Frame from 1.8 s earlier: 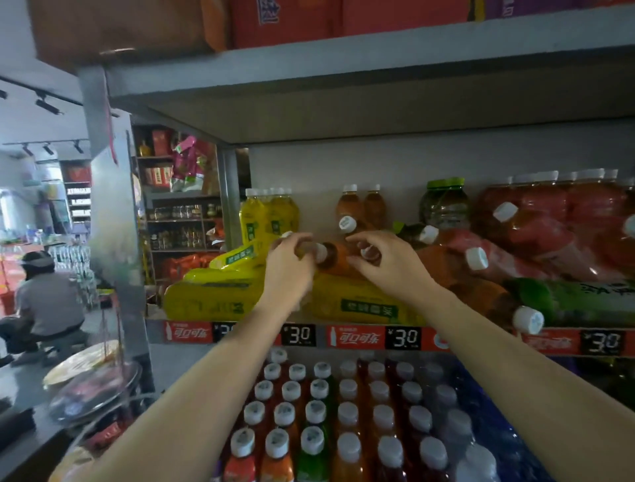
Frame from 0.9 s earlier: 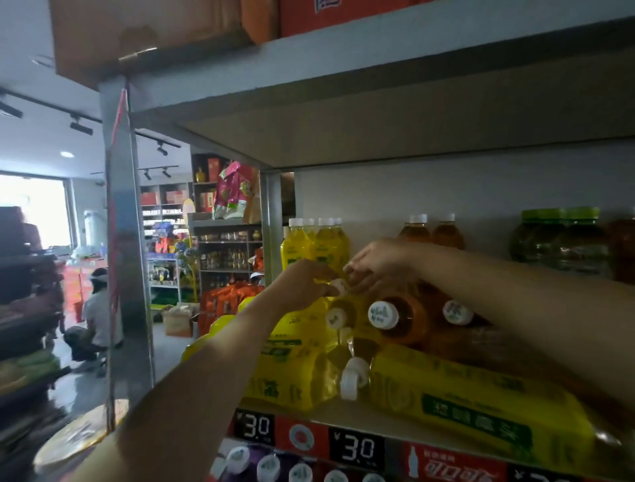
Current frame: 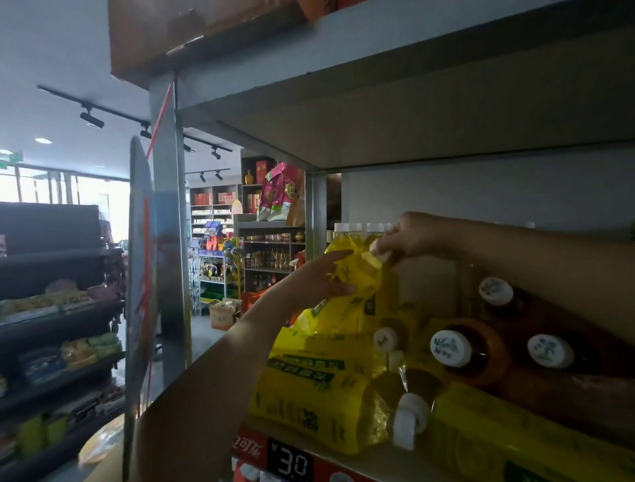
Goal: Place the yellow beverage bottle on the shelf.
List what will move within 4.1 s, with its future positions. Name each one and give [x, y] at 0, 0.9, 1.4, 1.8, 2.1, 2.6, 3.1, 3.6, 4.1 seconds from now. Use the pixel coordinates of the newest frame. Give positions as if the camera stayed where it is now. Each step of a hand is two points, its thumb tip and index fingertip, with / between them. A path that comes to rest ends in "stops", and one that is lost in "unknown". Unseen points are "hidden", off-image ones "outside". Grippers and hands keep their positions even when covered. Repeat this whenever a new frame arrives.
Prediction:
yellow drink bottle: [347, 288] [339, 277] stops
yellow drink bottle: [399, 333] [399, 333] [403, 340] [406, 330] [403, 300] [427, 283] [427, 284] [414, 294] [414, 294]
left hand: [354, 290]/[356, 253] [372, 291]/[362, 297] [359, 322]/[367, 320] [368, 335]/[369, 325] [373, 294]/[380, 290] [415, 278]/[417, 257] [410, 281]/[423, 275] [378, 328]/[385, 321] [340, 360]/[342, 331]
right hand: [369, 246]/[376, 253] [383, 333]/[362, 326] [387, 351]/[367, 332] [389, 323]/[371, 308] [390, 255]/[382, 244] [413, 225]/[414, 230] [426, 243]/[425, 241] [397, 287]/[387, 283] [384, 350]/[385, 348]

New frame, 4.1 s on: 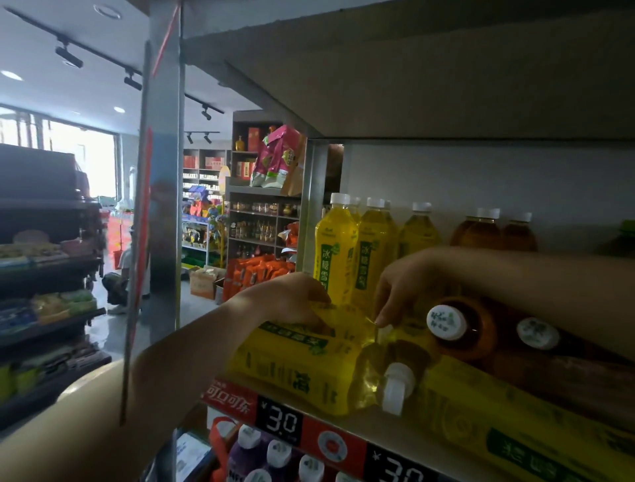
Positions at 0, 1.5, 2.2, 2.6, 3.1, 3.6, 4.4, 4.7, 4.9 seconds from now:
yellow drink bottle: [313, 321] [335, 268] stops
yellow drink bottle: [303, 368] [303, 368] [301, 358] [310, 295] [296, 295] [290, 283] stops
amber tea bottle: [464, 327] [464, 327] [464, 327] [464, 327] hidden hidden [475, 331] [464, 304] [464, 286]
amber tea bottle: [499, 283] [499, 283] [499, 283] [499, 283] [499, 283] [506, 287] [521, 294] [520, 294] [524, 289]
left hand: [330, 329]/[334, 302] [340, 285]/[329, 278] [333, 376]/[349, 325] [323, 260]/[329, 243] [289, 242]/[276, 210] [343, 294]/[341, 274] [473, 318]/[466, 290] [456, 278]/[443, 250] [456, 246]/[442, 222]
right hand: [374, 322]/[374, 321] [338, 219]/[345, 198] [358, 393]/[354, 336] [351, 226]/[355, 186] [308, 269]/[316, 216] [391, 299]/[385, 269] [475, 329]/[448, 285] [480, 282]/[469, 254] [481, 271]/[479, 253]

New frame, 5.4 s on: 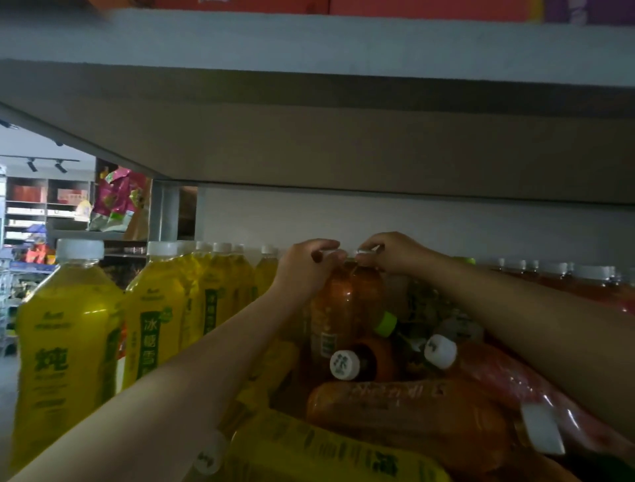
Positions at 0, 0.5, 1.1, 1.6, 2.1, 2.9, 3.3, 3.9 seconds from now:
yellow drink bottle: [253, 393] [253, 393] [253, 393] [249, 390] [234, 385] [237, 352] [225, 346] [225, 346]
yellow drink bottle: [332, 457] [332, 457] [332, 457] outside outside outside outside outside
left hand: [345, 247]/[340, 240] [324, 262]/[321, 255] [246, 389]/[250, 375] [239, 400]/[236, 365] [245, 348]/[237, 340] [263, 242]/[257, 235] [251, 296]/[247, 276] outside/[346, 429]
right hand: [353, 252]/[357, 250] [361, 239]/[355, 241] [271, 336]/[264, 333] outside/[236, 407] outside/[256, 392] outside/[281, 402] outside/[288, 412] outside/[383, 451]

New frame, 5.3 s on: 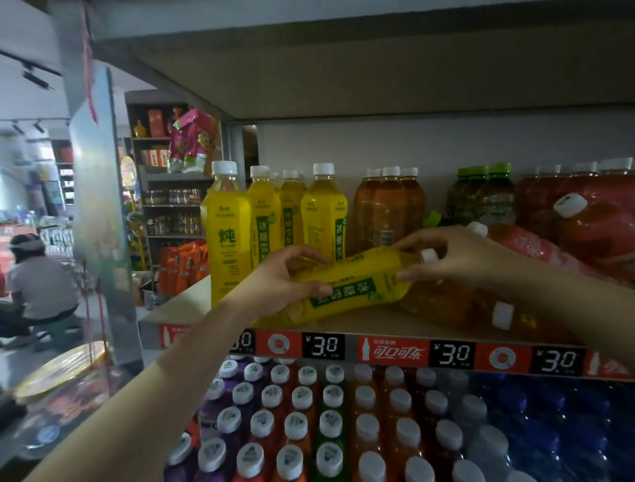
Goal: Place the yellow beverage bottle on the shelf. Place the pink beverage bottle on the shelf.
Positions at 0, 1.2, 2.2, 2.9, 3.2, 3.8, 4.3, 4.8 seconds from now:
yellow drink bottle: [342, 285] [394, 248] [372, 246] [299, 242] [299, 249] stops
orange-labelled drink bottle: [442, 301] [442, 301] [440, 298] [424, 295] [428, 289] [410, 246] [375, 245] [397, 231]
left hand: [334, 288]/[331, 257] [389, 253]/[372, 233] [398, 262]/[342, 215] [332, 266]/[273, 227] [379, 269]/[328, 228] [431, 236]/[385, 202] [393, 225]/[333, 191] [395, 223]/[358, 183]
right hand: [399, 271]/[384, 241] [429, 219]/[415, 183] [484, 326]/[472, 287] [465, 315]/[464, 281] [453, 292]/[464, 281] [414, 151]/[409, 144] [438, 218]/[430, 209] [461, 236]/[450, 224]

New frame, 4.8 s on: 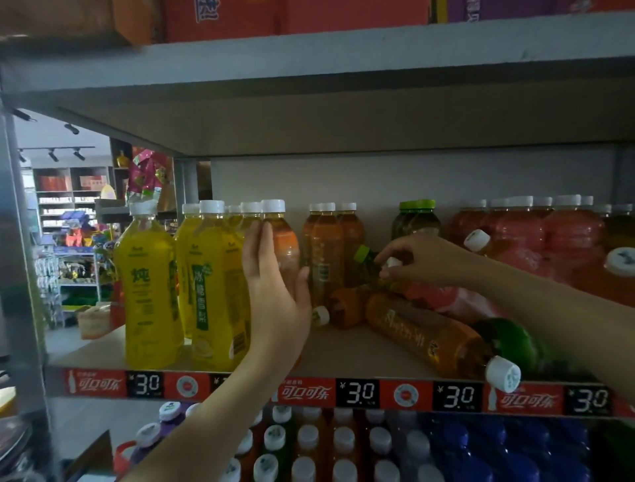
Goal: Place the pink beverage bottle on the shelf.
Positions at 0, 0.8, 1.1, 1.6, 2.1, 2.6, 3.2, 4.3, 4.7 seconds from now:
amber tea bottle: [347, 307] [347, 307] [347, 307] [347, 307] [347, 307] [344, 305] [341, 302] [351, 277] [350, 258]
pink peach drink bottle: [442, 293] [470, 267] [476, 261] [470, 250] [400, 227] [380, 278] [390, 289] [439, 231] [442, 232]
left hand: [302, 262]/[265, 224] [392, 261]/[383, 246] [461, 255]/[455, 236] [480, 234]/[451, 202] [418, 192]/[377, 164] [395, 238]/[367, 215] [338, 254]/[354, 260] [343, 251]/[342, 246] [345, 211]/[330, 199]
right hand: [378, 271]/[372, 259] [428, 211]/[424, 203] [430, 204]/[426, 195] [449, 184]/[437, 169] [408, 194]/[395, 164] [396, 231]/[365, 231] [387, 294]/[372, 262] [429, 232]/[419, 207] [429, 229]/[420, 209]

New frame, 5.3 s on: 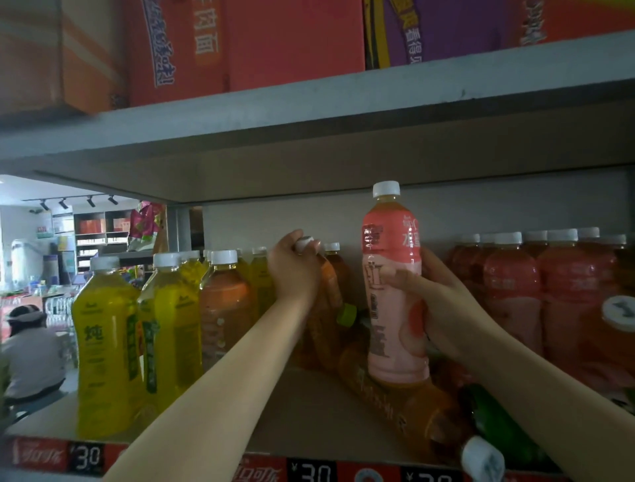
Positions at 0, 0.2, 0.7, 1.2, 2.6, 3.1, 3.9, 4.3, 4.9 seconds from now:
amber tea bottle: [320, 303] [321, 305] [309, 304] [298, 320] [273, 283] [273, 283] hidden hidden hidden
pink peach drink bottle: [394, 286] [391, 286] [390, 290] [370, 297] [301, 341] [299, 321] stops
green tea bottle: [359, 323] [359, 323] [359, 323] [359, 323] [359, 323] [406, 337] [420, 315] [438, 300] [448, 303]
left hand: [310, 239]/[299, 233] [310, 236]/[297, 227] [303, 223]/[290, 213] [294, 250]/[288, 240] [279, 332]/[276, 294] [371, 334]/[366, 298] [377, 269]/[391, 266] [409, 260]/[431, 252] [430, 258]/[428, 253]
right hand: [387, 281]/[381, 249] [385, 281]/[378, 251] [386, 279]/[378, 248] [360, 286]/[357, 254] [324, 347]/[332, 307] [414, 332]/[409, 311] [394, 312]/[396, 293] [416, 285]/[427, 264] [439, 286]/[447, 275]

